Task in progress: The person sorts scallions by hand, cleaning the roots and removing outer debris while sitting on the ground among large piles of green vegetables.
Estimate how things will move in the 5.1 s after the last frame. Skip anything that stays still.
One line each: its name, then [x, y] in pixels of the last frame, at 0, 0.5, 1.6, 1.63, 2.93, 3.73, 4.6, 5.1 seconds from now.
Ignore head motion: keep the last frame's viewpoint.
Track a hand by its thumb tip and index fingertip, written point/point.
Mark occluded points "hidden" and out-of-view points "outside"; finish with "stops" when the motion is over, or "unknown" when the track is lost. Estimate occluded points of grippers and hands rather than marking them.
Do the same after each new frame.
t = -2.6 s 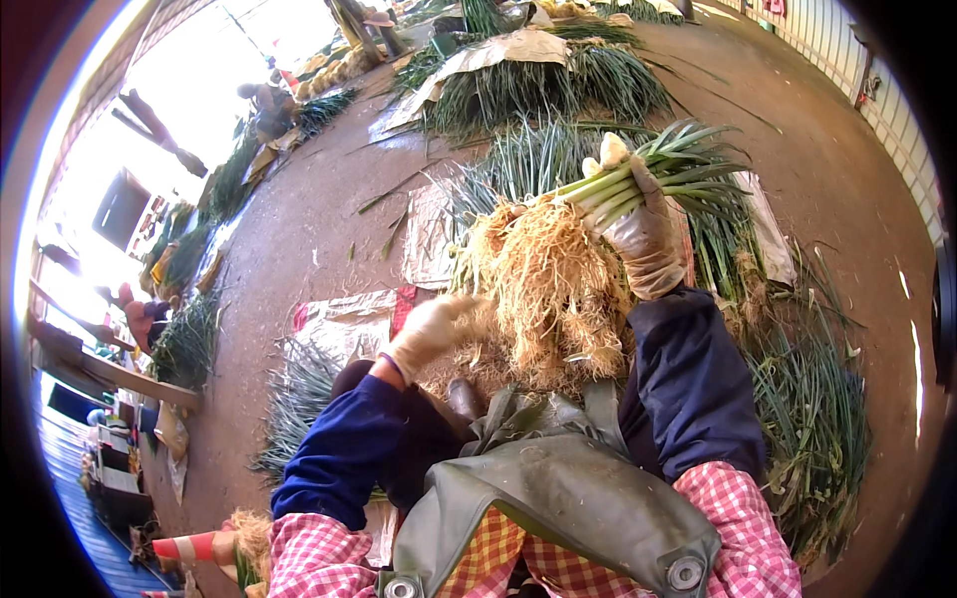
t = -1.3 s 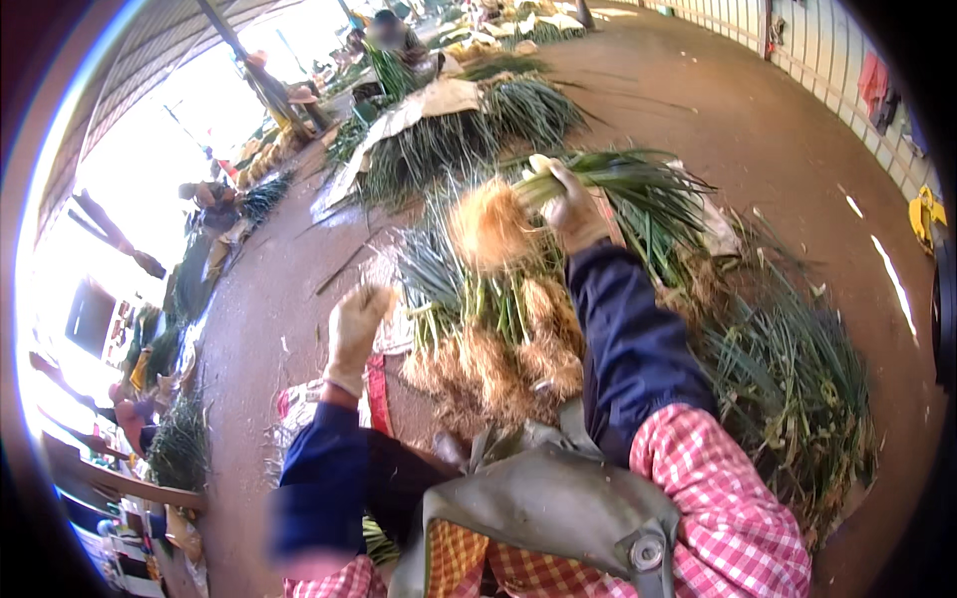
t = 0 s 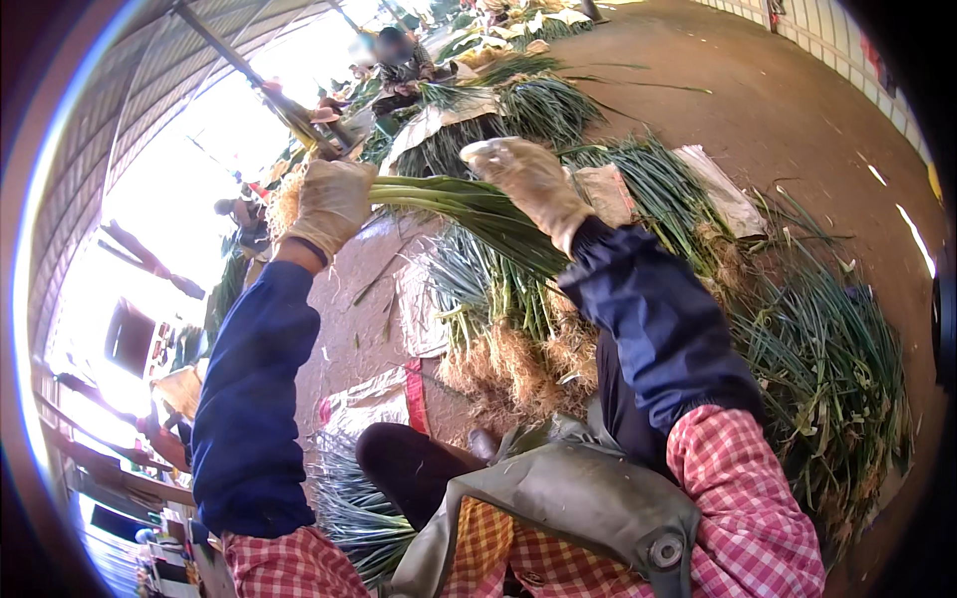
bunch of scallions: [419, 194] [408, 179] [457, 108] [466, 102] [354, 77] [386, 25] [322, 93] [293, 314]
left hand: [366, 185]/[365, 180] [358, 175]/[352, 169] [347, 137]/[344, 129] [351, 131]/[347, 124] [188, 114]/[187, 85] [187, 84]/[186, 60] [139, 191]/[135, 160] unknown
right hand: [479, 160]/[477, 161] [444, 160]/[451, 158] [453, 111]/[423, 124] [459, 109]/[433, 120] [640, 181]/[650, 182] [505, 189]/[511, 174] [684, 224]/[696, 175] [552, 177]/[538, 182]

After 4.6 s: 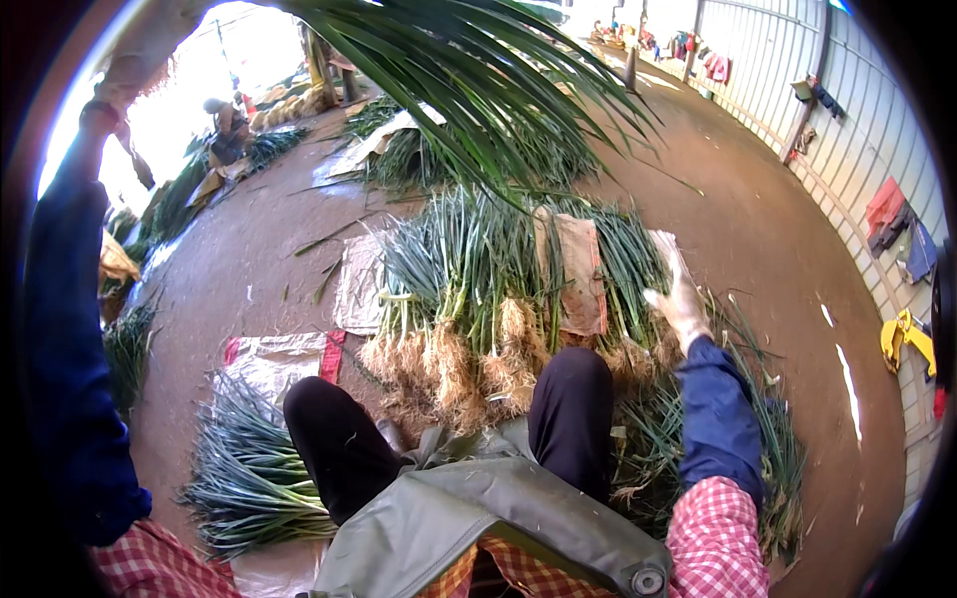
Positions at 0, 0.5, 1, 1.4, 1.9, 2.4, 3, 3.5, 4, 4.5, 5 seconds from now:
bunch of scallions: [404, 37] [256, 239] [211, 382] [204, 442] [286, 481] [271, 477] hidden hidden hidden hidden hidden
bunch of scallions: hidden hidden hidden hidden hidden [478, 288] [490, 281] [467, 300] [464, 323] [464, 327] [482, 326]
right hand: [643, 297]/[669, 260] [545, 214]/[529, 211] [588, 229]/[585, 245] [531, 276]/[532, 287] [436, 310]/[461, 311] [489, 317]/[484, 283] [485, 295]/[483, 302] [476, 327]/[469, 331] [491, 332]/[483, 338] [477, 358]/[474, 368] [488, 383]/[481, 379]

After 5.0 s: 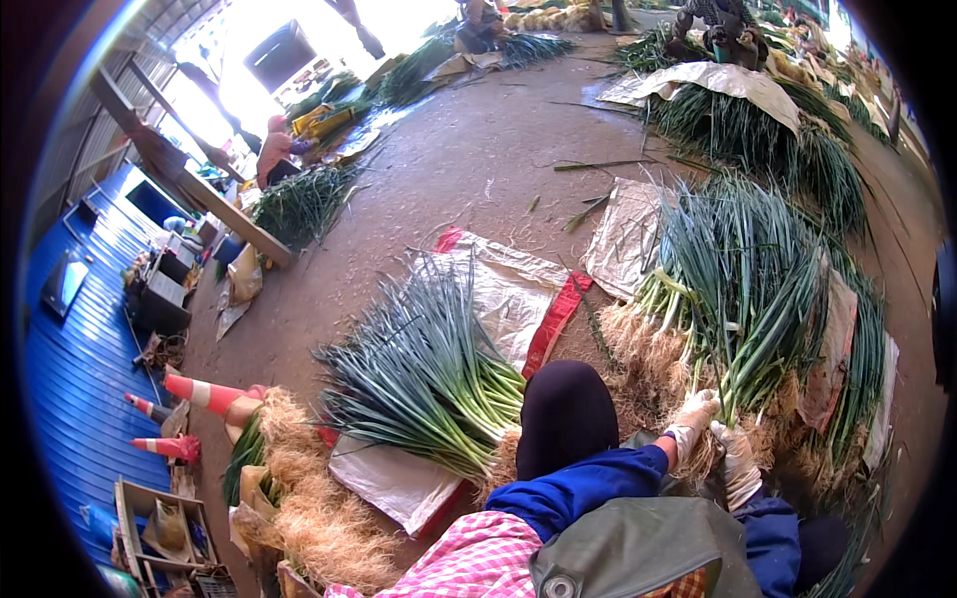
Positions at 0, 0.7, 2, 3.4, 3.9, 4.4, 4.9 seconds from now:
bunch of scallions: [740, 366] [736, 359] [727, 360] [700, 339] [708, 352] [709, 365] [709, 362]
long green scallion leaf: hidden hidden hidden [743, 324] [732, 344] [743, 342] [693, 374]
left hand: [721, 401]/[727, 398] [716, 399]/[725, 402] [714, 412]/[718, 424] [700, 383]/[701, 395] [707, 406]/[708, 405] [706, 416]/[705, 416] [704, 404]/[703, 407]

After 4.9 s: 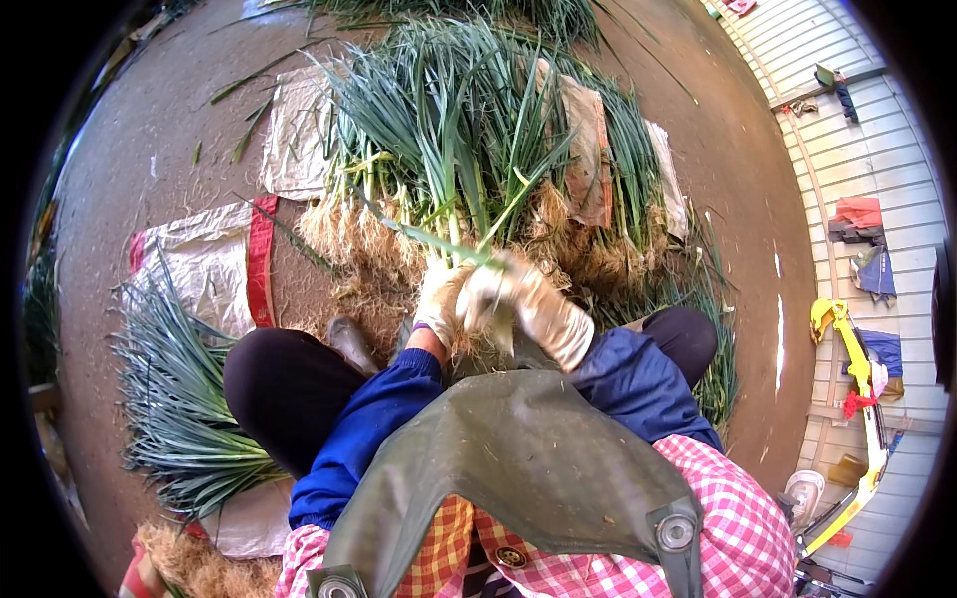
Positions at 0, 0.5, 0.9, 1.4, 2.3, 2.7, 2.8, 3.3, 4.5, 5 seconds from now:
bunch of scallions: [456, 212] [464, 217] [459, 216] [446, 216] [419, 187] [460, 210] [462, 212] [472, 205] [468, 206] [456, 215]
long green scallion leaf: [437, 242] [449, 192] [433, 225] [575, 259] hidden hidden hidden hidden hidden hidden
left hand: [472, 260]/[472, 262] [483, 260]/[498, 258] [471, 260]/[482, 267] [474, 258]/[479, 255] [452, 238]/[459, 236] [487, 251]/[492, 252] [486, 262]/[491, 263] [491, 265]/[493, 267] [492, 276]/[484, 271] [478, 276]/[475, 270]
right hand: [489, 274]/[476, 279] [491, 219]/[485, 221] [483, 259]/[477, 258] [693, 283]/[681, 288] [530, 249]/[519, 253] [503, 283]/[497, 283] [491, 291]/[489, 291] [543, 231]/[529, 236] [507, 196]/[509, 189] [485, 198]/[485, 204]

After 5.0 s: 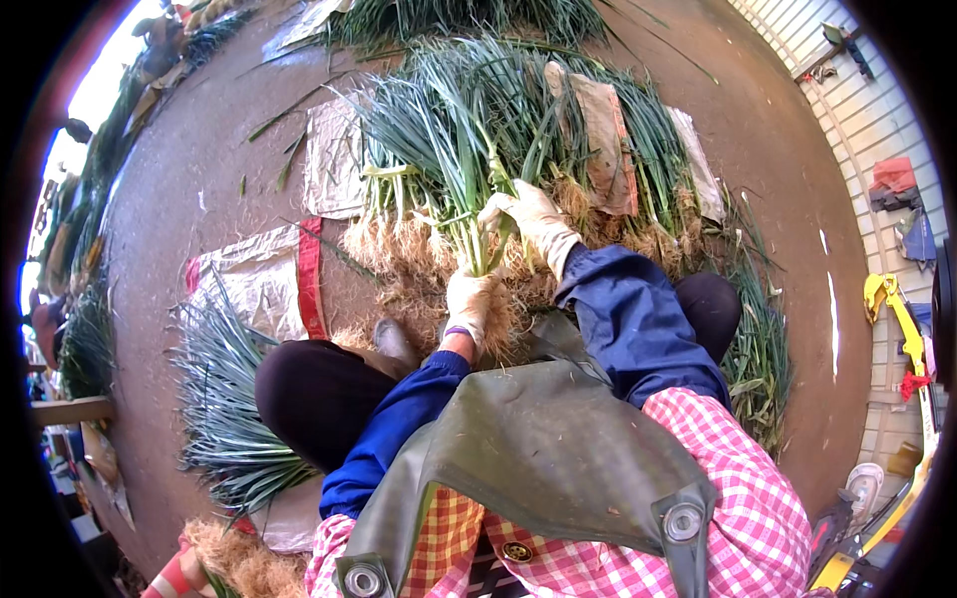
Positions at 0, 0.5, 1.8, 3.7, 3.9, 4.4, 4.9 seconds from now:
bunch of scallions: [471, 217] [477, 222] [475, 224] [482, 198] [432, 184] [433, 210] [434, 208]
left hand: [499, 271]/[495, 266] [502, 281]/[500, 268] [484, 276]/[498, 271] [540, 263]/[533, 256] [478, 228]/[491, 216] [490, 255]/[495, 248] [494, 246]/[502, 239]
right hand: [495, 198]/[496, 203] [524, 221]/[528, 233] [507, 248]/[499, 250] [656, 172]/[647, 172] [750, 261]/[752, 264] [616, 197]/[618, 197] [594, 100]/[585, 96]

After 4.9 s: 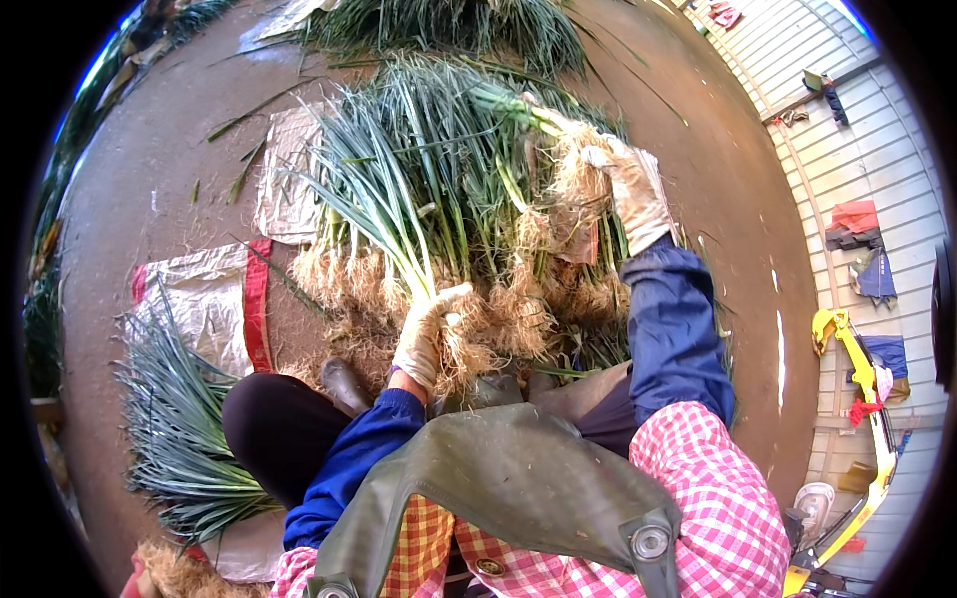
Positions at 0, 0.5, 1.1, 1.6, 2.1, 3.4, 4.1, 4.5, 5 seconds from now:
bunch of scallions: [407, 247] [433, 255] [427, 264] [441, 266] [434, 272] [418, 271] [412, 277] [397, 268] [406, 291]
long green scallion leaf: hidden hidden hidden hidden hidden hidden [444, 271] [575, 292] hidden
left hand: [466, 295]/[475, 287] [470, 309]/[475, 305] [464, 321]/[465, 320] [474, 332]/[477, 328] [441, 307]/[458, 308] [455, 340]/[462, 336] [455, 324]/[469, 320] [443, 322]/[451, 313] [457, 350]/[464, 344]
right hand: [597, 156]/[586, 149] [484, 339]/[485, 324] [483, 269]/[485, 279] [438, 262]/[441, 271] [471, 290]/[467, 309] [435, 258]/[448, 258] [502, 297]/[488, 309] [707, 351]/[697, 366] [620, 301]/[642, 253]

